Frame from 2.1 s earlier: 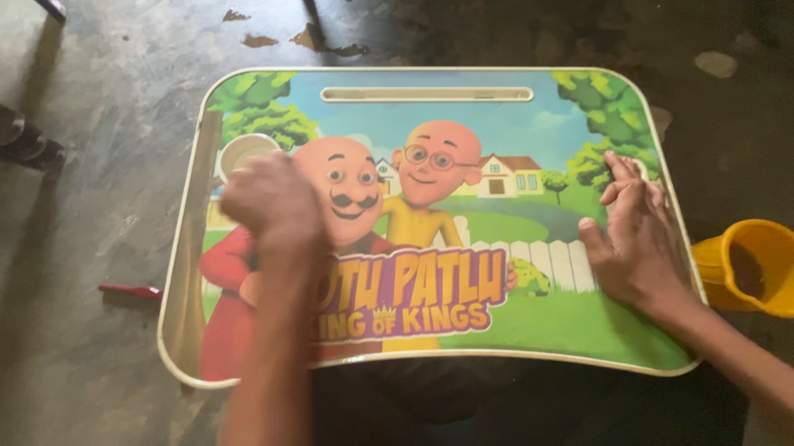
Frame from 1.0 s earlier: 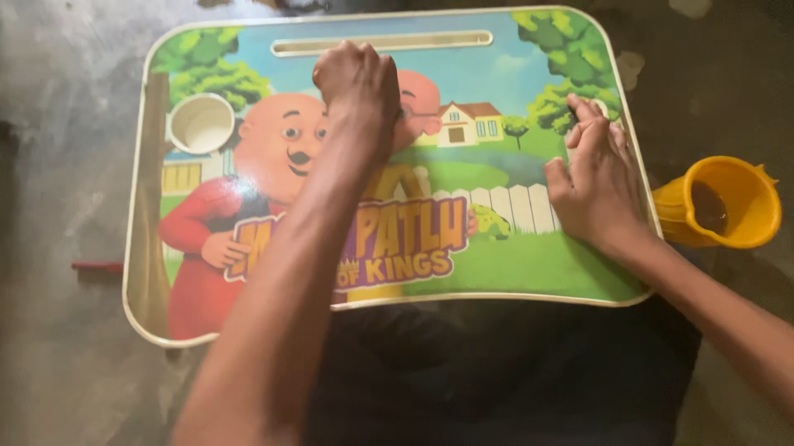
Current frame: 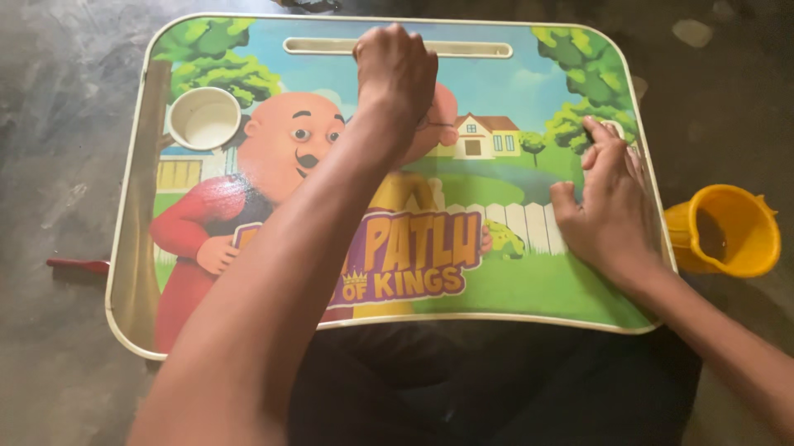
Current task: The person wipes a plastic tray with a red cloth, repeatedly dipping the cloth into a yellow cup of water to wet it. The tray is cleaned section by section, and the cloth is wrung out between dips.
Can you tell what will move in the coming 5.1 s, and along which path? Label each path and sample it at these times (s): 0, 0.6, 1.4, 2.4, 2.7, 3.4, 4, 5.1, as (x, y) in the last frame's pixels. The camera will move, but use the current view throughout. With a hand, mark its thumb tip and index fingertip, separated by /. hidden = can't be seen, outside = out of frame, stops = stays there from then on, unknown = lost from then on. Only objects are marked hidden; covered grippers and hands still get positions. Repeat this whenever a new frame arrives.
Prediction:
red cloth: hidden (420, 149) (400, 143) (380, 168) (369, 184) (358, 186) (334, 178) (410, 98)
left hand: (398, 88)/(401, 92) (411, 152)/(406, 132) (312, 163)/(302, 143) (337, 173)/(344, 155) (352, 196)/(353, 169) (246, 172)/(281, 175) (179, 141)/(156, 143) (171, 78)/(137, 105)
right hand: (567, 185)/(587, 159) (471, 184)/(475, 133) (421, 145)/(415, 141) (444, 157)/(437, 169) (399, 203)/(386, 169) (432, 202)/(429, 181) (392, 206)/(384, 153) (452, 124)/(440, 108)

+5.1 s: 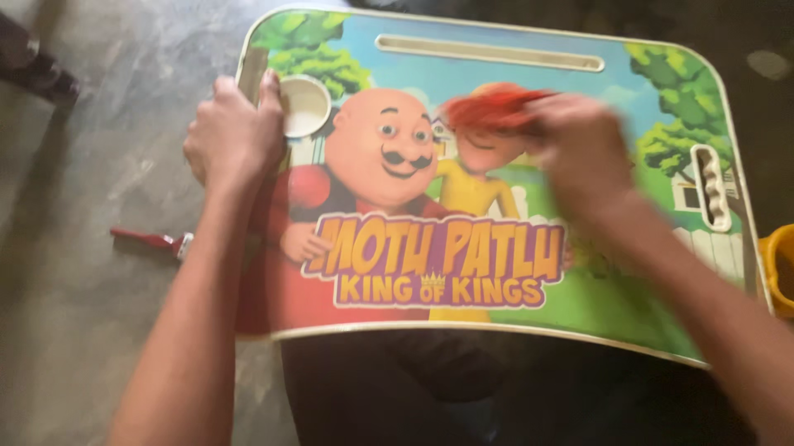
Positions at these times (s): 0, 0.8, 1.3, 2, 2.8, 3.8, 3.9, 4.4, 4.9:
red cloth: (494, 111) (670, 108) (424, 151) (405, 105) (537, 84) (450, 105) (438, 98) (448, 96) (445, 98)
left hand: (268, 73)/(229, 96) (273, 85)/(236, 115) (272, 73)/(236, 105) (271, 73)/(238, 103) (267, 79)/(235, 107) (266, 80)/(230, 105) (267, 82)/(228, 103) (266, 67)/(228, 109) (272, 66)/(227, 112)
right hand: (534, 141)/(523, 124) (688, 131)/(660, 110) (435, 176)/(449, 193) (405, 204)/(416, 117) (549, 139)/(525, 100) (468, 194)/(463, 126) (444, 178)/(445, 118) (454, 158)/(460, 132) (436, 168)/(454, 104)

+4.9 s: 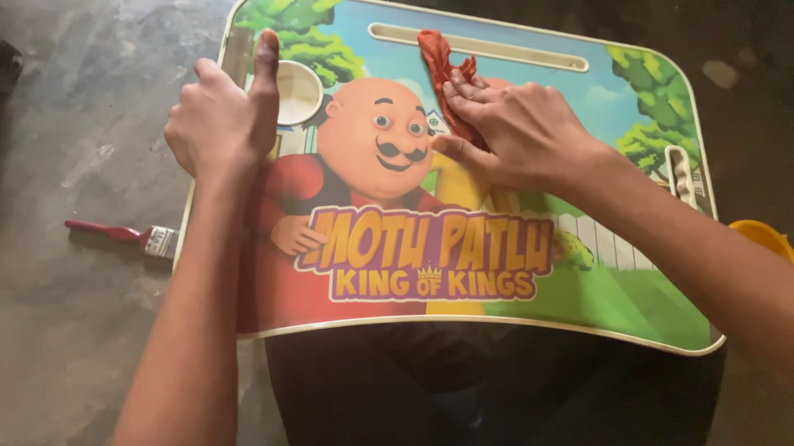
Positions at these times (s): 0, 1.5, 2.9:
red cloth: (452, 84) (412, 70) (528, 275)
left hand: (269, 37)/(212, 85) (285, 31)/(222, 81) (267, 24)/(244, 76)
right hand: (440, 157)/(458, 91) (438, 136)/(425, 109) (550, 367)/(524, 283)

